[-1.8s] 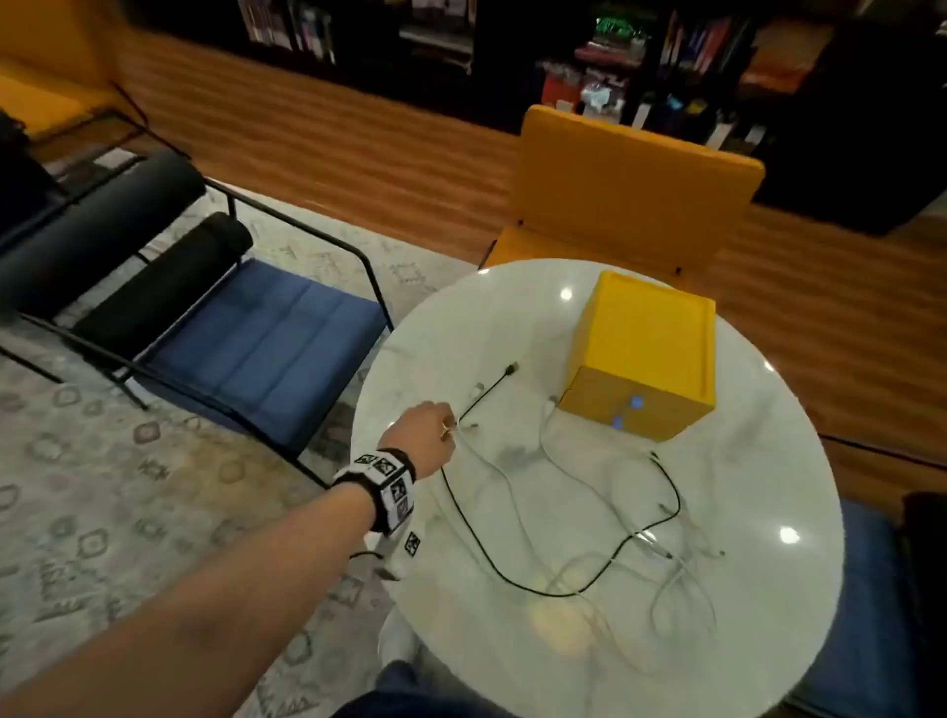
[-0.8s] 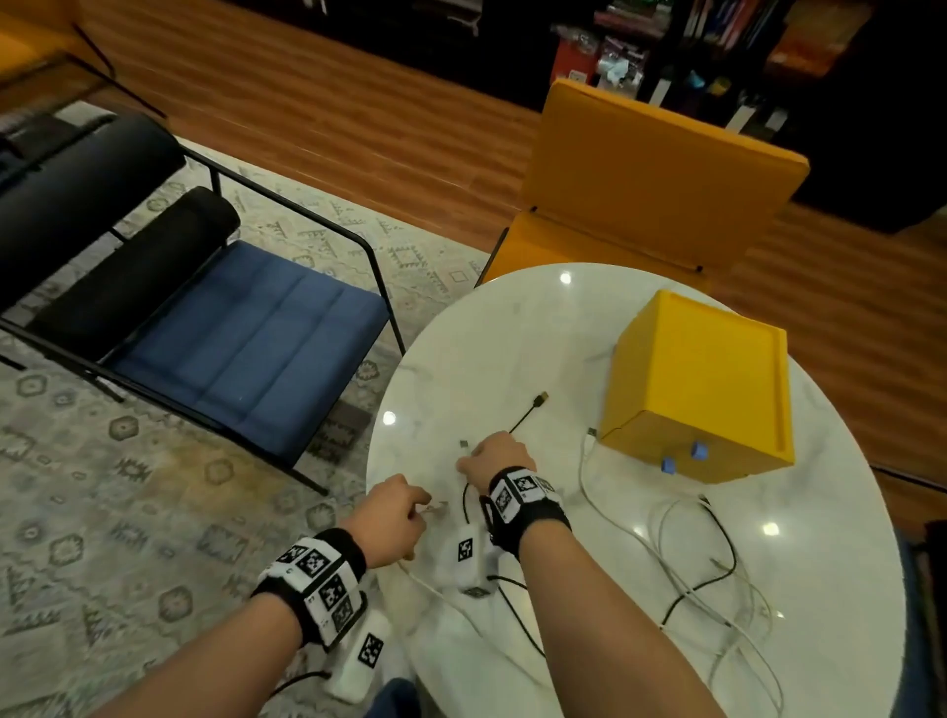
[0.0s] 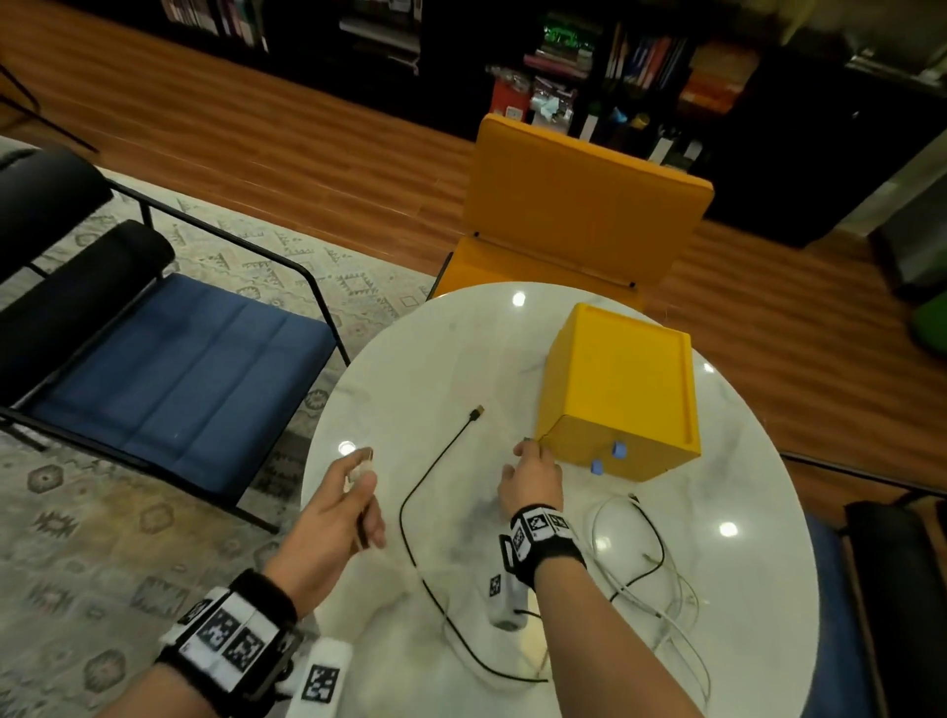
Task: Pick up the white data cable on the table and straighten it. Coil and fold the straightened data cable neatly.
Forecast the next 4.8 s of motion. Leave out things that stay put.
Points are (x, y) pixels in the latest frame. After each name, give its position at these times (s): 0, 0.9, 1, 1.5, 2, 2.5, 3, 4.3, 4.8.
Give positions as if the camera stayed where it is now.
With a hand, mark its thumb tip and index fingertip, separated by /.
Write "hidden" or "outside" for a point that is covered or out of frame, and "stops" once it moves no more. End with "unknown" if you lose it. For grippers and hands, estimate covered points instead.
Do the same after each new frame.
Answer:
bunch of white and black data cables: (614, 585) (455, 558) (440, 557) (532, 591) (622, 546) (575, 662) (569, 574) (572, 587) (707, 575)
left hand: (370, 475)/(384, 455) (325, 448)/(354, 454) (357, 429)/(392, 438) (523, 405)/(537, 444) (364, 365)/(397, 379) (461, 434)/(482, 451) (578, 583)/(570, 482) (516, 400)/(532, 443) (752, 591)/(712, 604)
right hand: (511, 469)/(516, 454) (454, 452)/(455, 430) (450, 461)/(463, 437) (513, 489)/(554, 451) (763, 605)/(792, 618) (594, 621)/(586, 522) (593, 583)/(588, 581) outside/(622, 659) (745, 502)/(744, 492)

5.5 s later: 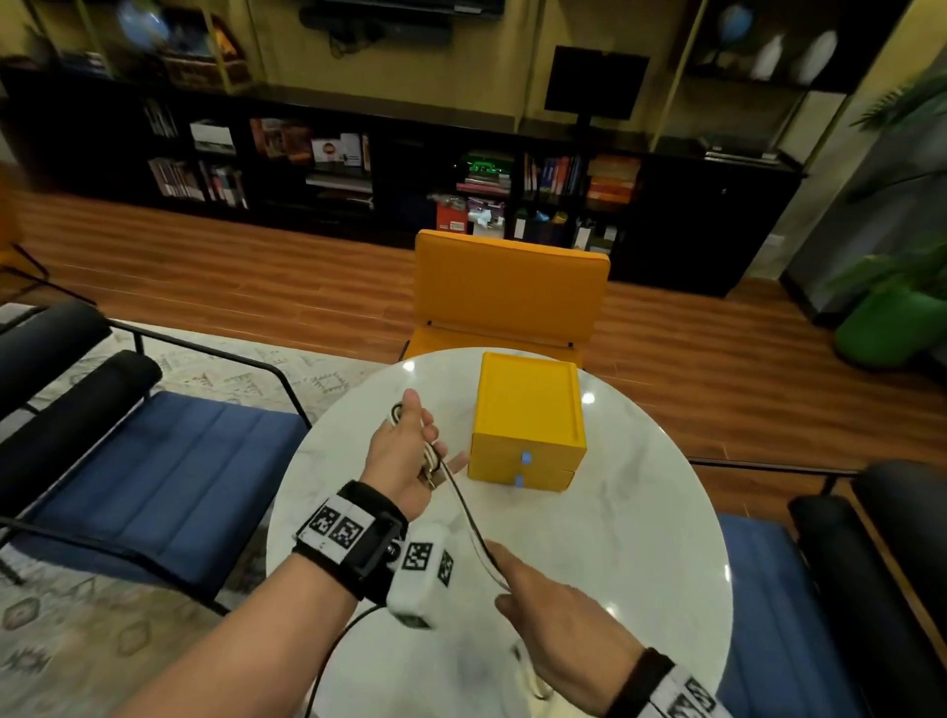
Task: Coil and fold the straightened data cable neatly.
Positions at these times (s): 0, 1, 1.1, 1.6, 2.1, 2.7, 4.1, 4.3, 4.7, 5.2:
bunch of white and black data cables: (448, 481) (490, 470) (473, 450) (504, 513) (498, 485) (484, 481) (487, 536) (487, 550) (473, 564) (442, 561)
left hand: (413, 390)/(433, 419) (493, 415)/(512, 448) (464, 389)/(489, 424) (524, 442)/(513, 500) (534, 456)/(527, 480) (488, 434)/(507, 462) (524, 518)/(530, 513) (525, 552)/(526, 541) (507, 590)/(519, 562) (448, 590)/(459, 576)
right hand: (495, 599)/(475, 543) (508, 482)/(499, 430) (507, 505)/(504, 467) (534, 479)/(518, 474) (530, 440)/(524, 442) (509, 508)/(498, 451) (511, 487)/(518, 505) (494, 503)/(488, 470) (475, 514)/(476, 515) (454, 517)/(456, 524)

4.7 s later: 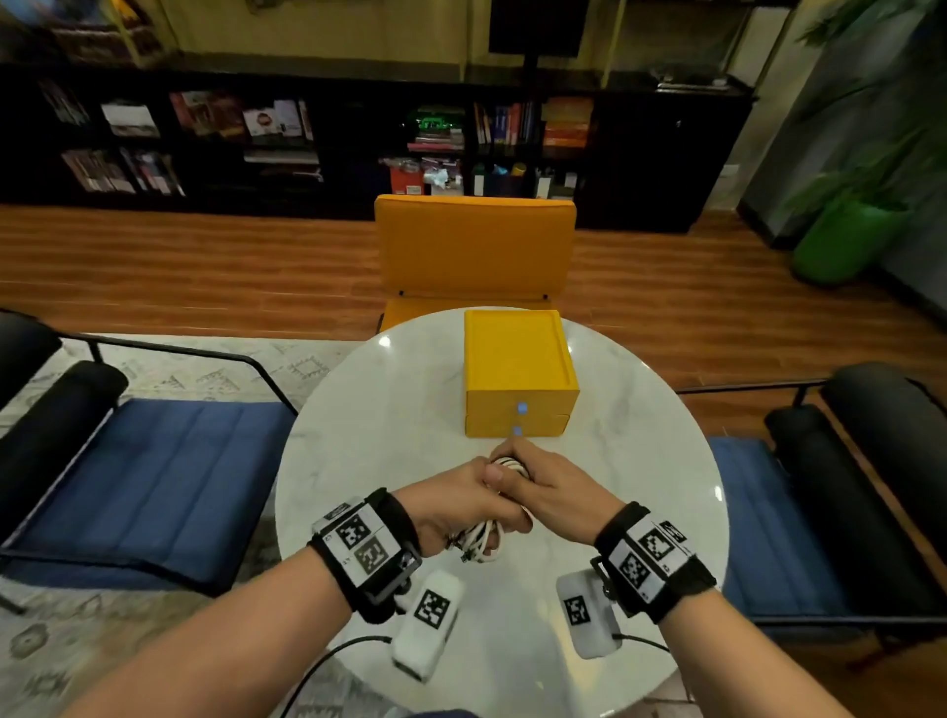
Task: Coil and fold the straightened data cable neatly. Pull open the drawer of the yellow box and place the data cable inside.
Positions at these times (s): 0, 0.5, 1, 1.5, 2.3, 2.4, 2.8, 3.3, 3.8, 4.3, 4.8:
bunch of white and black data cables: (490, 511) (459, 513) (448, 515) (512, 510) (557, 445) (529, 428) (502, 455) (509, 458) (510, 464) (508, 431) (513, 431)
yellow drawer with blue handle: (516, 428) (516, 428) (516, 428) (516, 428) (515, 442) (510, 449) (513, 452) (514, 450) (517, 453) (517, 437) (516, 438)
left hand: (526, 530)/(535, 502) (469, 539)/(478, 524) (446, 533)/(457, 484) (513, 546)/(515, 488) (523, 459)/(527, 462) (522, 478)/(527, 474) (515, 485)/(523, 489) (516, 483)/(523, 491) (487, 399)/(490, 361) (488, 407)/(494, 386) (483, 406)/(492, 386)
right hand: (486, 463)/(486, 465) (465, 469)/(467, 477) (417, 488)/(438, 449) (498, 510)/(492, 482) (575, 458)/(563, 417) (544, 437)/(531, 400) (506, 455)/(496, 439) (524, 473)/(511, 447) (529, 480)/(527, 471) (524, 449)/(526, 444) (531, 448)/(527, 451)

